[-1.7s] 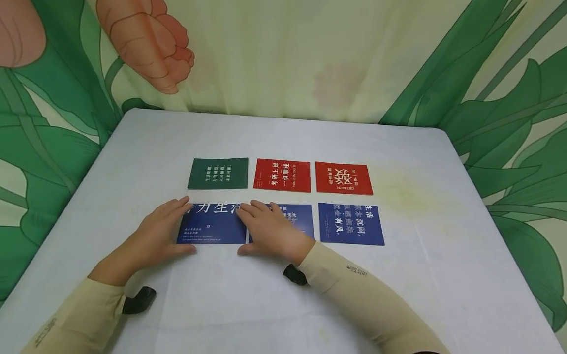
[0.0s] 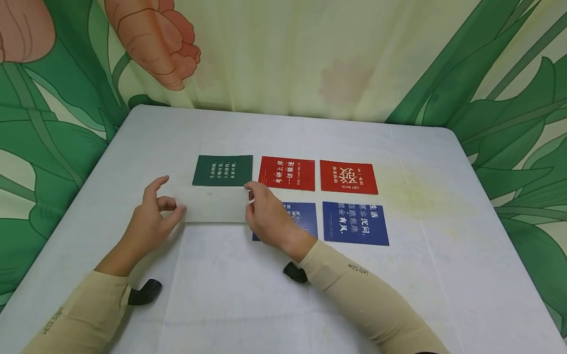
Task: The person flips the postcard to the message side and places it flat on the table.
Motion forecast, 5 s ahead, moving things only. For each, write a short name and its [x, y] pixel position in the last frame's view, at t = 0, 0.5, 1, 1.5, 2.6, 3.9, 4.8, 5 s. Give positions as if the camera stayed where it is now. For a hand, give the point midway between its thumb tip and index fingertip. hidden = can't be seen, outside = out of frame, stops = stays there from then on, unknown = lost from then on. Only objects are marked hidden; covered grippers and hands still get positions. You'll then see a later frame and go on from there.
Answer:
blue postcard with small lettering and gold script: [299, 218] [299, 218] [299, 218] [299, 218] [299, 218] [299, 218] [299, 218] [285, 222]
left hand: [176, 193] [181, 198] [182, 198] [184, 205] [190, 214] [214, 212] [261, 224] [262, 224]
right hand: [247, 197] [248, 199] [249, 200] [250, 206] [250, 213] [264, 216] [308, 222] [307, 225]

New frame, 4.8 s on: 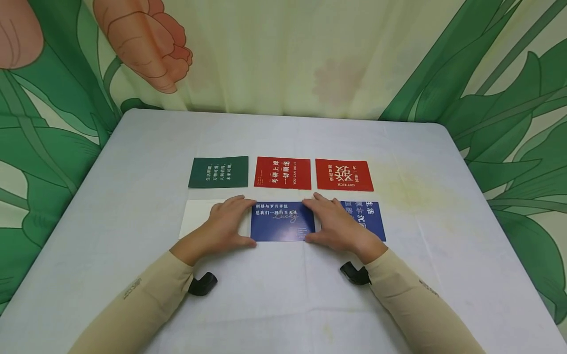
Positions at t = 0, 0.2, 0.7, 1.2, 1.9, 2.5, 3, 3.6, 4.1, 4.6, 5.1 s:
blue postcard with small lettering and gold script: [283, 221] [283, 221] [284, 218] [287, 213] [288, 212] [288, 204] [287, 201] [288, 206] [287, 210] stops
left hand: [259, 224] [260, 224] [259, 224] [257, 219] [254, 206] [252, 204] [254, 204] [256, 210] [257, 216] stops
right hand: [306, 221] [305, 224] [307, 224] [313, 218] [317, 205] [320, 203] [318, 201] [318, 208] [316, 215] stops

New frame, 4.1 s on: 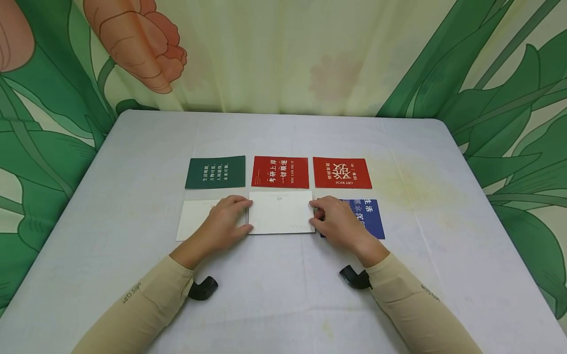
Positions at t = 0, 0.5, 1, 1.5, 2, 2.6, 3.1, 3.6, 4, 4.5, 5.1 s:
blue postcard with small lettering and gold script: [281, 212] [280, 215] [278, 214] [278, 215] [269, 213] stops
blue postcard with columns of text: [364, 214] [364, 214] [364, 214] [364, 214] [364, 214] [364, 214] [364, 214] [364, 214] [352, 221] stops
left hand: [254, 216] [254, 218] [253, 218] [255, 218] [256, 218] [276, 213] [319, 220] [332, 219] [332, 222] stops
right hand: [314, 214] [312, 215] [310, 216] [310, 215] [310, 215] [334, 214] [366, 216] [370, 220] [369, 222] [372, 222] [369, 226]

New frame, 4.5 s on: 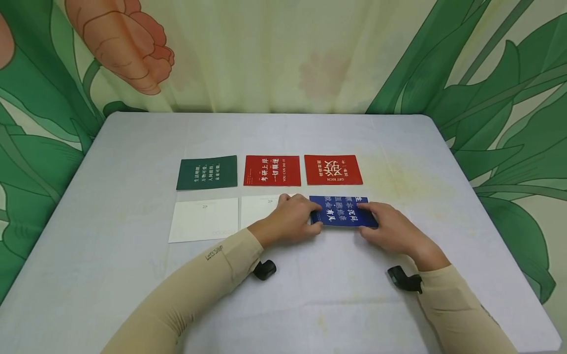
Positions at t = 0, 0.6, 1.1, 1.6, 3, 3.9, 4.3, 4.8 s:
left hand: [325, 218] [323, 220] [325, 220] [319, 209] [316, 202] [316, 209] stops
right hand: [364, 218] [361, 221] [369, 215] [378, 203] [377, 201] [370, 210] stops

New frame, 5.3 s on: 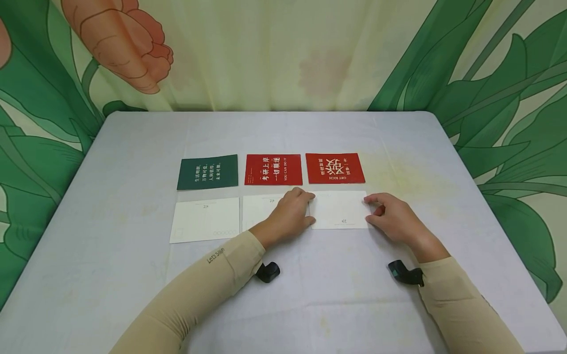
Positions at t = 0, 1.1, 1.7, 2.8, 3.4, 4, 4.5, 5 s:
red GET RICH postcard: [335, 168] [335, 168] [334, 169] [339, 166] [342, 156] [340, 160] [335, 167] [334, 170]
left hand: [317, 208] [322, 170] [318, 172] [313, 165] [313, 155] [317, 159] [314, 166] [315, 169]
right hand: [370, 209] [361, 169] [357, 172] [367, 165] [376, 153] [369, 157] [361, 166] [361, 169]

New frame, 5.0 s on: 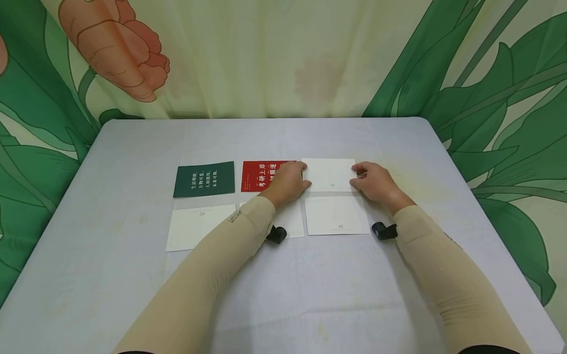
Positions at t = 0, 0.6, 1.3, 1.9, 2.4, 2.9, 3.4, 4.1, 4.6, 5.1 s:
left hand: [311, 175] [312, 177] [313, 176] [283, 170] [259, 179] [256, 180] [256, 180] [247, 170] [240, 161] [244, 171]
right hand: [356, 174] [357, 174] [354, 172] [322, 171] [297, 178] [292, 179] [294, 179] [299, 171] [303, 161] [300, 168]

